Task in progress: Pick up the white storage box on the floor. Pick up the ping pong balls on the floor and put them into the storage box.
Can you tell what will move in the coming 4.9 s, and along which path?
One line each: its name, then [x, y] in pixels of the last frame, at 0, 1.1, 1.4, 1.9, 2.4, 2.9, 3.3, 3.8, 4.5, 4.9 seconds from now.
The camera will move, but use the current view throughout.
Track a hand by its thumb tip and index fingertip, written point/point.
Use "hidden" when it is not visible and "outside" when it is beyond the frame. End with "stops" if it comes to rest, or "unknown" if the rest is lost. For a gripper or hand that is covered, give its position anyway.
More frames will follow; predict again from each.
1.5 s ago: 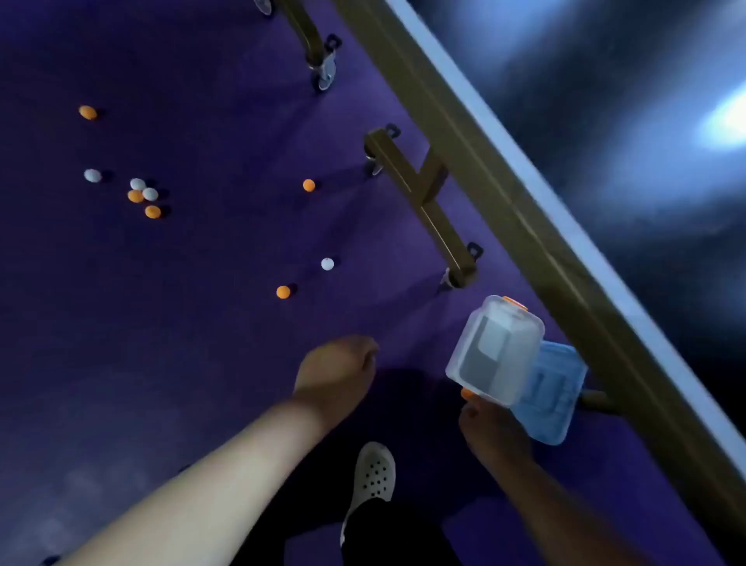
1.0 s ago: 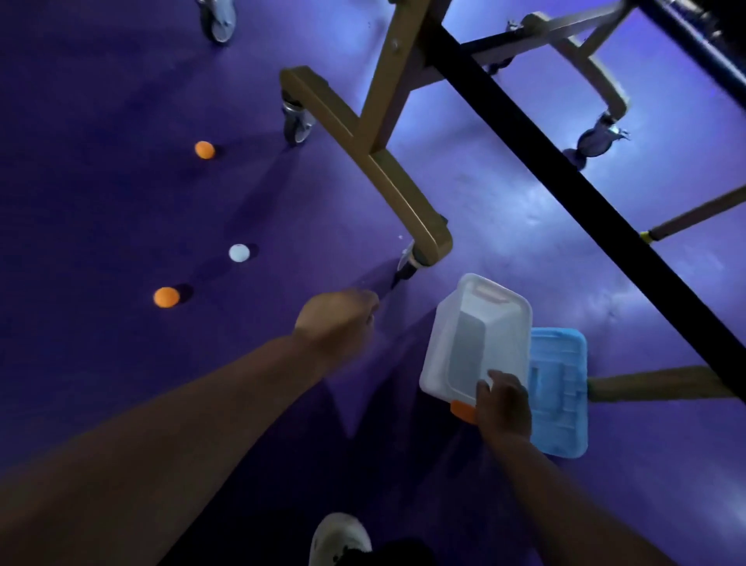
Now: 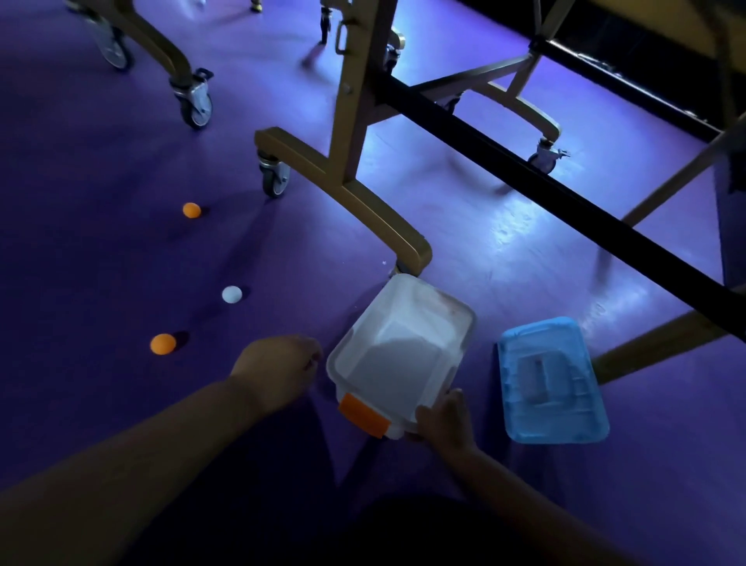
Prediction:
white storage box with orange latches: [401, 356] outside outside outside [17, 302] [32, 302] [40, 290] [52, 279] [31, 272] outside
orange ping pong ball: [163, 344] [163, 344] [157, 342] [19, 276] [17, 333] [43, 322] [50, 299] [68, 269] hidden hidden
white ping pong ball: [232, 294] [232, 294] [232, 294] [232, 294] [161, 280] [54, 260] [3, 301] [65, 287] [26, 303] outside
orange ping pong ball: [191, 210] [191, 210] [191, 210] [191, 210] [191, 210] [191, 210] [191, 210] [192, 207] outside hidden
left hand: [315, 353]/[320, 352] outside outside outside outside outside outside outside outside outside
right hand: [420, 413]/[433, 405] [43, 278]/[51, 286] [116, 349]/[114, 330] outside [200, 296]/[205, 280] [18, 235]/[32, 237] [151, 213]/[155, 199] [176, 217]/[174, 204] [24, 238]/[43, 210] outside

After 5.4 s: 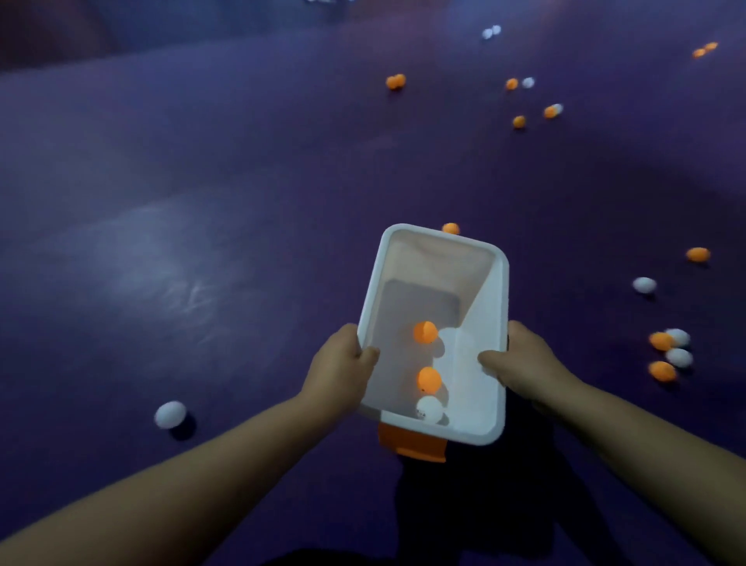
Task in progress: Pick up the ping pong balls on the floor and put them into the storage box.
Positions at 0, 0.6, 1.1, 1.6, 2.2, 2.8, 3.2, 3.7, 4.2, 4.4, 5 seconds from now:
white storage box with orange latches: [434, 335] [313, 362] [369, 351] [458, 338] [577, 288] [611, 291] [610, 292] [608, 294] [608, 293] [606, 294] [611, 292]
white ping pong ball: [429, 410] [244, 429] [290, 422] hidden hidden hidden hidden hidden hidden hidden hidden
white ping pong ball: [170, 414] [200, 365] [232, 312] [421, 381] hidden hidden hidden hidden hidden hidden hidden
orange ping pong ball: [662, 371] [662, 371] [662, 371] [662, 371] [674, 345] [687, 315] [592, 277] [586, 281] hidden hidden hidden
white ping pong ball: [678, 357] [678, 357] [678, 357] [678, 357] [678, 357] [681, 352] [682, 349] [684, 345] [602, 338] hidden hidden
orange ping pong ball: [661, 341] [661, 341] [661, 341] [661, 341] [661, 341] [661, 341] [661, 341] [661, 341] [643, 328] [634, 333] hidden
left hand: [373, 341]/[365, 352] [162, 417]/[182, 403] [290, 313]/[314, 294] [401, 310]/[395, 300] [532, 265]/[526, 262] [570, 267]/[568, 267] [570, 268]/[570, 270] [565, 270]/[567, 271] [563, 270]/[566, 271] [560, 273]/[562, 271] [564, 269]/[568, 270]
right hand: [487, 360]/[475, 349] [356, 367]/[354, 351] [409, 358]/[413, 338] [504, 348]/[505, 332] [657, 317]/[637, 321] [705, 299]/[690, 299] [701, 321]/[698, 310] [690, 333]/[697, 333] [669, 317]/[666, 301] [647, 328]/[643, 315] [705, 276]/[676, 278]

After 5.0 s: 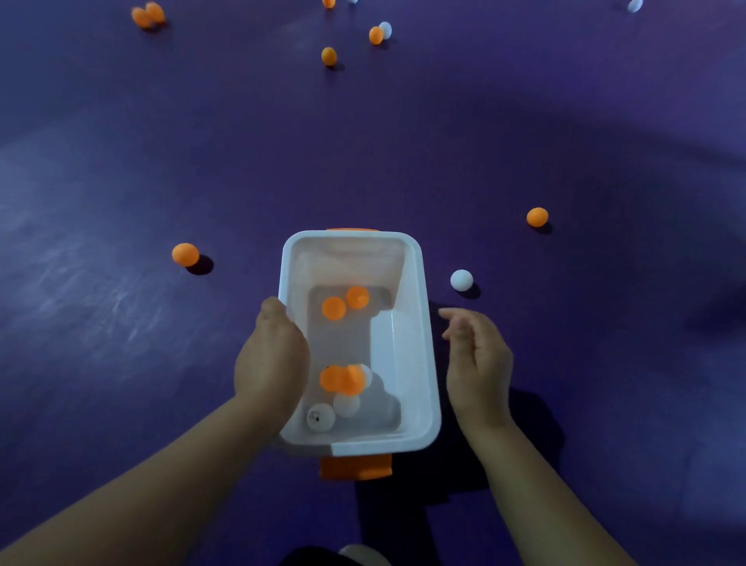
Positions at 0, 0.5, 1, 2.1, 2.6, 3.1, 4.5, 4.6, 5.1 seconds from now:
white storage box with orange latches: [358, 343] [358, 345] [357, 343] [342, 288] [314, 21] [333, 38] [349, 126] stops
orange ping pong ball: [185, 254] [185, 254] [185, 254] [185, 254] [185, 254] [185, 254] [323, 120] stops
left hand: [277, 324]/[283, 325] [276, 324]/[283, 324] [278, 320]/[284, 324] [270, 257]/[263, 273] outside [253, 40]/[261, 52] [310, 99]/[297, 84] [307, 118]/[298, 93] [352, 142]/[356, 118]
right hand: [460, 316]/[440, 311] [477, 349]/[475, 345] [457, 296]/[463, 272] [400, 252]/[409, 244] [408, 3]/outside [405, 30]/[413, 29] [389, 129]/[392, 137] [406, 126]/[404, 143] [524, 199]/[525, 186]

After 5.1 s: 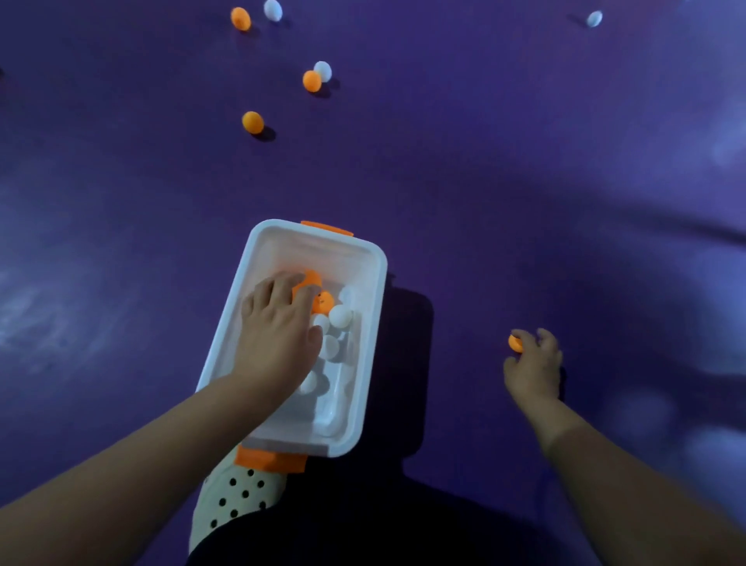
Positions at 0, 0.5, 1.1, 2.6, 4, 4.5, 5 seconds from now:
white storage box with orange latches: [297, 338] [297, 338] [297, 338] [292, 174] [96, 60] [168, 44] [182, 49]
orange ping pong ball: [516, 342] [537, 353] [297, 344] hidden hidden hidden hidden
darker orange ping pong ball: [253, 123] [253, 123] [253, 123] [253, 123] [247, 114] [196, 21] [227, 85]
left hand: [309, 336]/[310, 298] [298, 343]/[303, 310] [229, 318]/[224, 278] [238, 158]/[239, 158] [24, 56]/[17, 49] [112, 43]/[110, 37] [118, 42]/[119, 52]
right hand: [517, 359]/[515, 333] [523, 379]/[525, 349] [367, 359]/[345, 335] [331, 173]/[330, 164] [245, 120]/[224, 96] outside [311, 77]/[309, 50]

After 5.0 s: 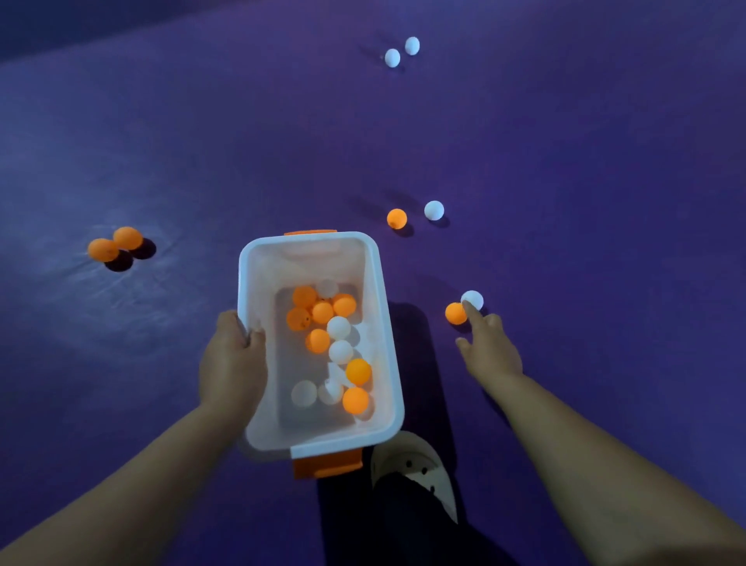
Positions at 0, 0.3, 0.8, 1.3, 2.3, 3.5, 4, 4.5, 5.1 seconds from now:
white storage box with orange latches: [319, 344] [320, 345] [319, 345] [319, 343] [318, 343] [305, 246] [308, 248] [312, 244] [341, 206]
darker orange ping pong ball: [358, 371] [347, 371] [333, 368] [329, 370] [331, 383] [327, 276] [323, 278] [325, 277] [346, 239]
orange ping pong ball: [456, 313] [457, 339] [357, 347] [283, 378] [283, 359] hidden hidden hidden hidden
orange ping pong ball: [396, 218] [396, 218] [396, 218] [396, 218] [396, 218] [344, 238] [351, 289] [345, 283] [366, 250]
left hand: [253, 325]/[249, 335] [250, 323]/[246, 336] [250, 325]/[249, 335] [250, 325]/[248, 332] [247, 324]/[242, 331] [245, 229]/[242, 237] [244, 231]/[238, 236] [249, 226]/[246, 234] [297, 176]/[285, 173]
right hand: [460, 338]/[467, 301] [448, 343]/[456, 320] [365, 334]/[370, 316] [461, 322]/[468, 284] [373, 291]/[382, 283] [366, 210]/[357, 198] [426, 212]/[438, 193] [428, 207]/[438, 196] [388, 187]/[407, 171]

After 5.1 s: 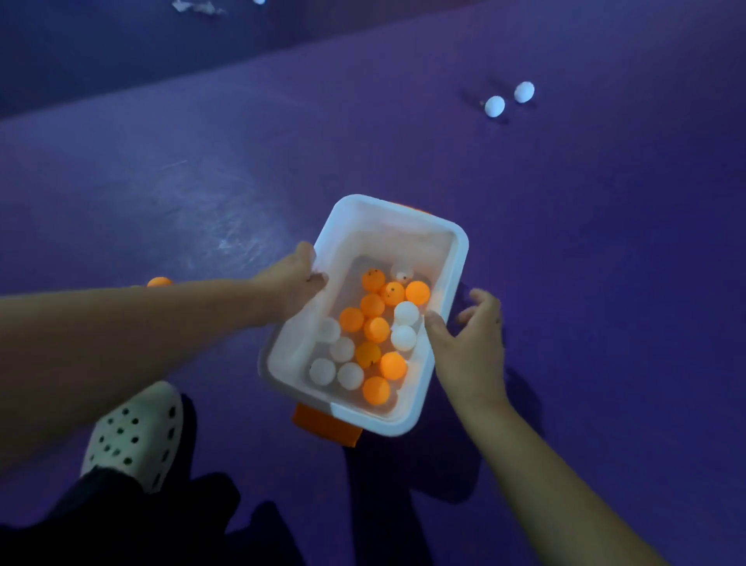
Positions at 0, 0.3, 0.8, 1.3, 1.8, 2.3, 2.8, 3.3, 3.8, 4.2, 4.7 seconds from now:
white storage box with orange latches: [368, 315] [336, 290] [258, 241] [266, 229] [275, 233] [262, 224] [260, 164] [307, 111] [368, 53] [404, 58] [411, 67]
darker orange ping pong ball: [367, 355] [340, 326] [251, 271] [246, 250] [255, 251] [244, 240] [270, 180] [292, 129] [359, 66] [405, 69] [416, 77]
orange ping pong ball: [393, 366] [366, 334] [267, 280] [251, 264] [254, 267] hidden hidden hidden hidden hidden hidden
pair of orange ping pong balls: [160, 281] [160, 281] [160, 281] [169, 284] [209, 170] hidden hidden hidden hidden hidden hidden
left hand: [323, 271]/[308, 267] [272, 262]/[284, 237] [163, 241]/[181, 236] [166, 285]/[159, 269] [189, 157]/[193, 141] [212, 191]/[204, 188] [212, 146]/[209, 139] [267, 95]/[261, 87] [337, 48]/[328, 43] [365, 51]/[358, 52] [373, 54]/[365, 56]
right hand: [430, 312]/[463, 290] [396, 282]/[406, 274] [307, 230]/[314, 221] [300, 225]/[308, 216] [308, 229]/[316, 221] [309, 231]/[330, 228] [318, 151]/[323, 159] [359, 95]/[359, 106] [480, 74]/[486, 59] [481, 109]/[488, 108] [516, 85]/[530, 74]

